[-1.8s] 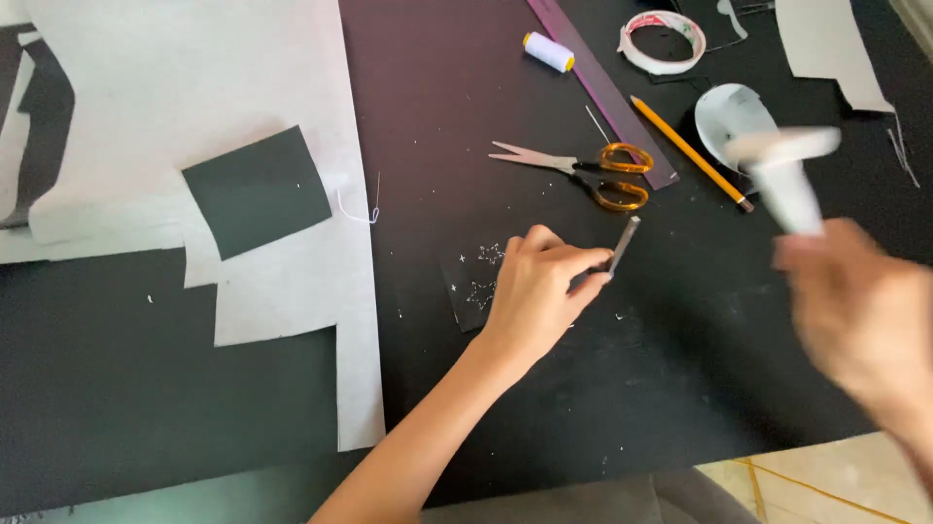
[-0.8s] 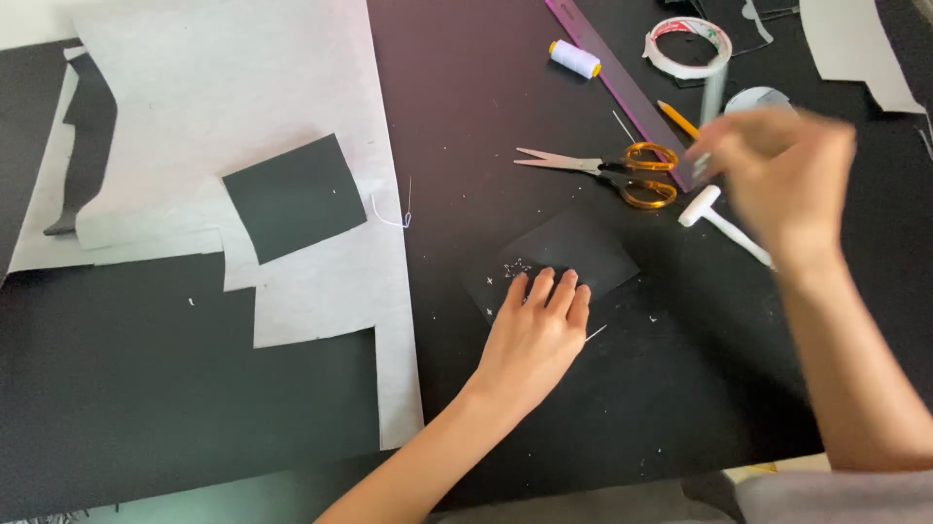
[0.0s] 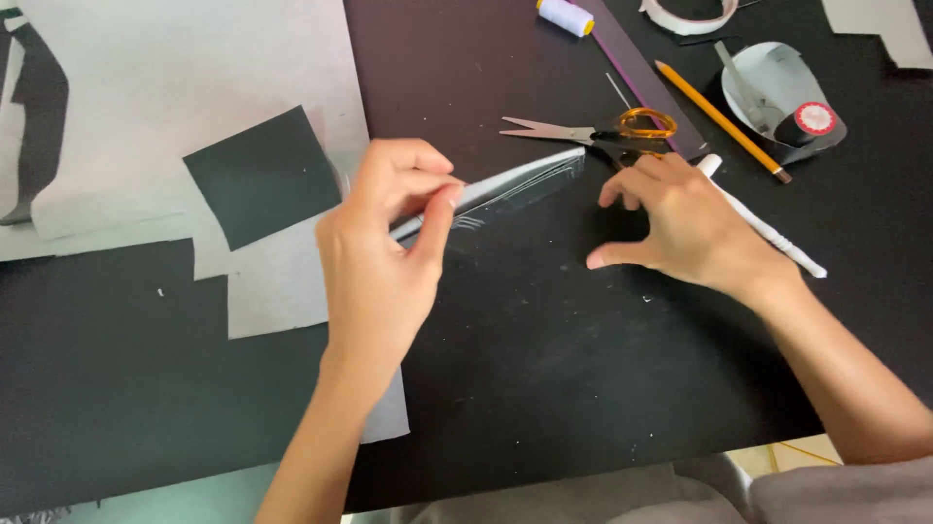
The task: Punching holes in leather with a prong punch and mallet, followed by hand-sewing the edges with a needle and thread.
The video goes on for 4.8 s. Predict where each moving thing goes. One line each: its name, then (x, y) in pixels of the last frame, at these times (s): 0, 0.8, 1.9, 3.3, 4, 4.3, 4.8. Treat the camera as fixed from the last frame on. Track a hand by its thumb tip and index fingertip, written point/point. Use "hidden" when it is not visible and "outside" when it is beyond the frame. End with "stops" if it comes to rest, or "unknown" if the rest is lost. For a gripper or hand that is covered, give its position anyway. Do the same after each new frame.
black leather wallet with stitched stars: (488, 196) (553, 197) (518, 289) (542, 291) (536, 334) (543, 336) (546, 335)
sewing needle with black thread: hidden hidden (522, 299) (610, 188) (585, 280) stops
left hand: (446, 187)/(442, 178) (473, 219)/(479, 168) (499, 261)/(497, 228) (536, 272)/(535, 252) (535, 289)/(554, 271) (543, 294)/(564, 271) (543, 296)/(564, 273)
right hand: (600, 261)/(608, 205) (605, 189)/(592, 157) (547, 276)/(539, 277) (611, 208)/(584, 218) (603, 277)/(596, 296) (612, 279)/(604, 294) (616, 278)/(605, 293)

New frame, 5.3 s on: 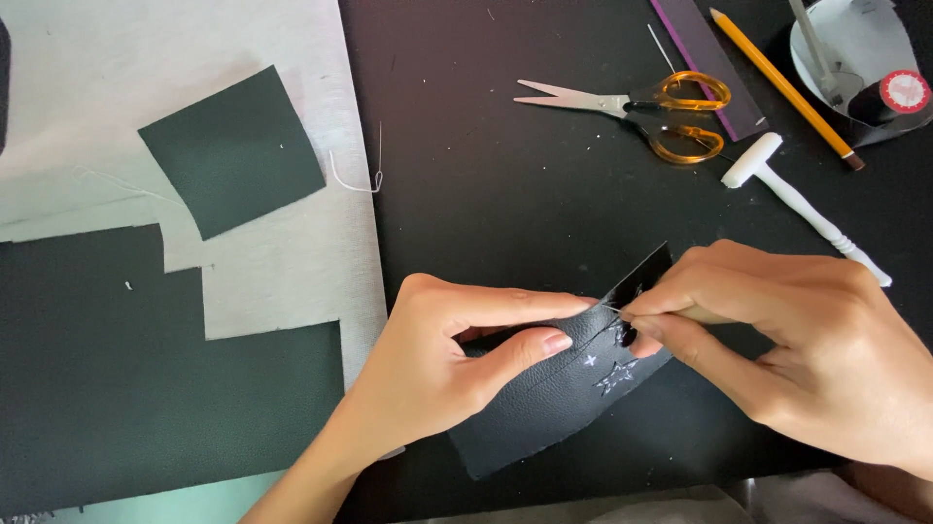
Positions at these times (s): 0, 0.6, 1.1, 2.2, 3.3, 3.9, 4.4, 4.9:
black leather wallet with stitched stars: (560, 378) (560, 368) (608, 268) (580, 289) (541, 332) (547, 347) (549, 356) (543, 369)
sewing needle with black thread: (612, 309) (611, 305) (605, 294) (587, 307) (564, 246) (582, 188) (595, 141) (602, 118)
left hand: (560, 334)/(589, 307) (555, 332)/(584, 301) (535, 300)/(579, 296) (523, 291)/(559, 295) (525, 296)/(549, 283) (538, 311)/(564, 308) (537, 321)/(567, 315) (543, 334)/(565, 317)
right hand: (653, 318)/(633, 326) (643, 320)/(632, 320) (651, 300)/(632, 321) (581, 252)/(581, 269) (549, 216)/(547, 238) (568, 165)/(569, 184) (587, 124)/(595, 156) (594, 110)/(597, 135)

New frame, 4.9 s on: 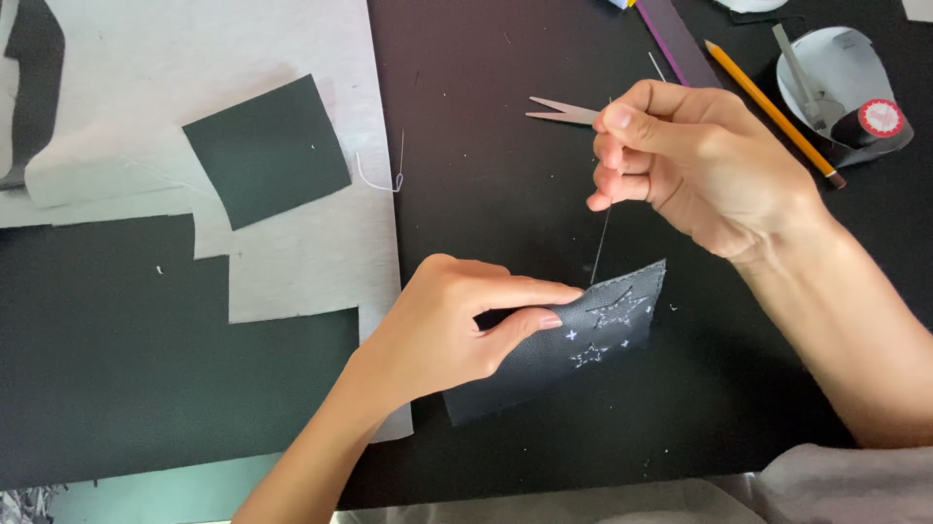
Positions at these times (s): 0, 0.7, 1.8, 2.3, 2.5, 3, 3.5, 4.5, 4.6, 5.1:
black leather wallet with stitched stars: (554, 346) (558, 374) (567, 301) (568, 308) (580, 319) (591, 400) (587, 431) (584, 420) stops
sewing needle with black thread: (612, 124) hidden hidden hidden hidden (601, 353) (605, 361) hidden hidden hidden
left hand: (555, 315)/(575, 299) (560, 324)/(562, 309) (568, 372)/(577, 358) (564, 394)/(584, 369) (568, 376)/(584, 364) (566, 339)/(563, 370) (584, 364)/(573, 370) (570, 346)/(551, 366) stops
right hand: (605, 116)/(607, 139) (639, 219)/(598, 227) unknown

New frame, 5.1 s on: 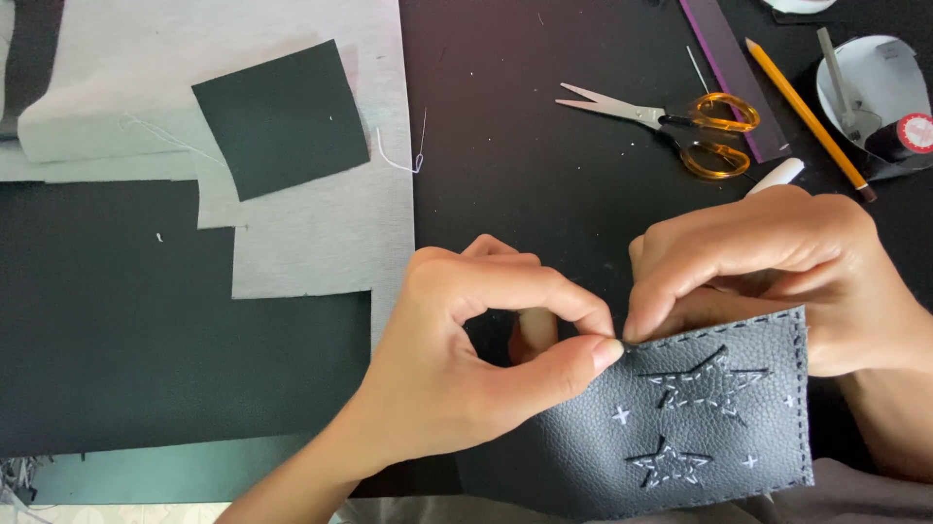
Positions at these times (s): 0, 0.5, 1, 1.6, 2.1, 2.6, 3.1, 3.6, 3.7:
black leather wallet with stitched stars: (627, 422) (623, 411) (606, 373) (586, 349) (577, 315) (601, 365) (604, 377) stops
sewing needle with black thread: hidden (639, 326) (626, 295) (612, 256) (630, 271) (647, 284) (636, 301) stops
left hand: (614, 345)/(597, 362) (617, 339)/(599, 363) (600, 300)/(590, 314) (579, 264)/(574, 279) (569, 253)/(568, 269) (596, 300)/(594, 292) (613, 325)/(615, 305) stops
right hand: (654, 339)/(636, 331) (653, 308)/(643, 313) (695, 224)/(664, 195) (633, 240)/(607, 250) (785, 205)/(746, 205) (674, 272)/(662, 277) (681, 305)/(660, 300) stops

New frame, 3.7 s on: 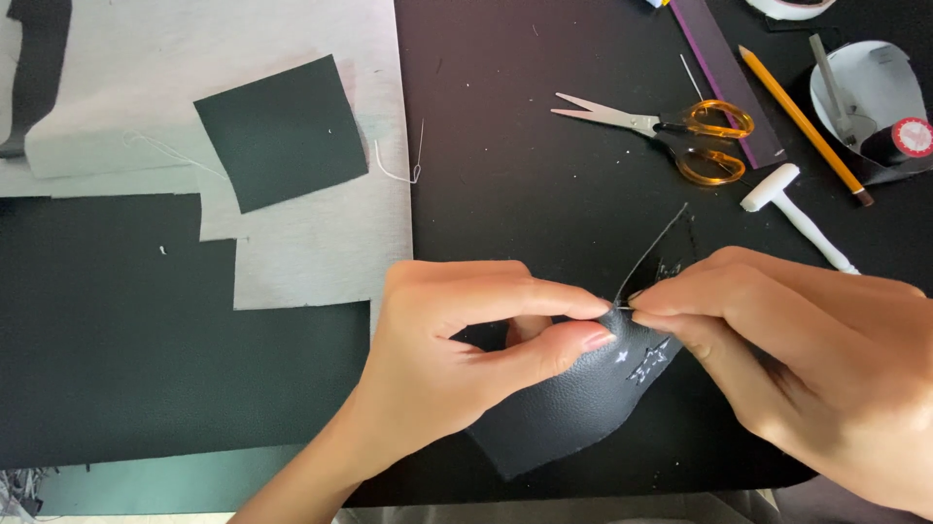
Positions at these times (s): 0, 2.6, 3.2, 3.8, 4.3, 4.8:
black leather wallet with stitched stars: (588, 383) (590, 395) (571, 377) (571, 379) (572, 371) (614, 285)
sewing needle with black thread: (624, 309) (666, 335) (633, 322) (631, 309) (624, 299) (599, 276)
left hand: (600, 331)/(604, 317) (601, 354)/(602, 337) (585, 338)/(585, 330) (589, 333)/(588, 319) (591, 326)/(587, 322) (573, 283)/(585, 304)
right hand: (669, 311)/(648, 304) (692, 316)/(682, 308) (653, 305)/(660, 317) (644, 302)/(662, 310) (644, 293)/(665, 307) (623, 270)/(648, 287)

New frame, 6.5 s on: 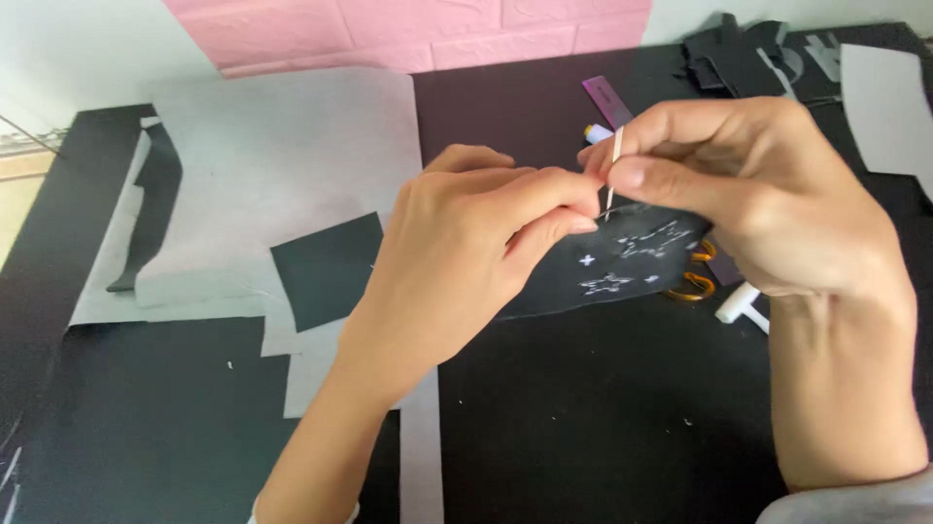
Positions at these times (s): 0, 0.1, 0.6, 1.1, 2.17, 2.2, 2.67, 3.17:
black leather wallet with stitched stars: (590, 265) (577, 250) (580, 309) (568, 315) (576, 342) (573, 343) (586, 370) (503, 372)
sewing needle with black thread: (614, 167) (606, 143) (710, 85) hidden (675, 193) (672, 189) (747, 83) hidden
left hand: (580, 205)/(579, 216) (572, 191)/(568, 204) (594, 244)/(581, 262) (576, 239)/(567, 262) (617, 224)/(625, 220) (616, 224)/(623, 226) (624, 231)/(630, 232) (525, 169)/(528, 236)
right hand: (613, 173)/(599, 176) (607, 144)/(592, 157) (714, 97)/(684, 113) (832, 61)/(827, 51) (678, 176)/(645, 201) (681, 173)/(642, 192) (742, 117)/(711, 130) (582, 250)/(555, 257)

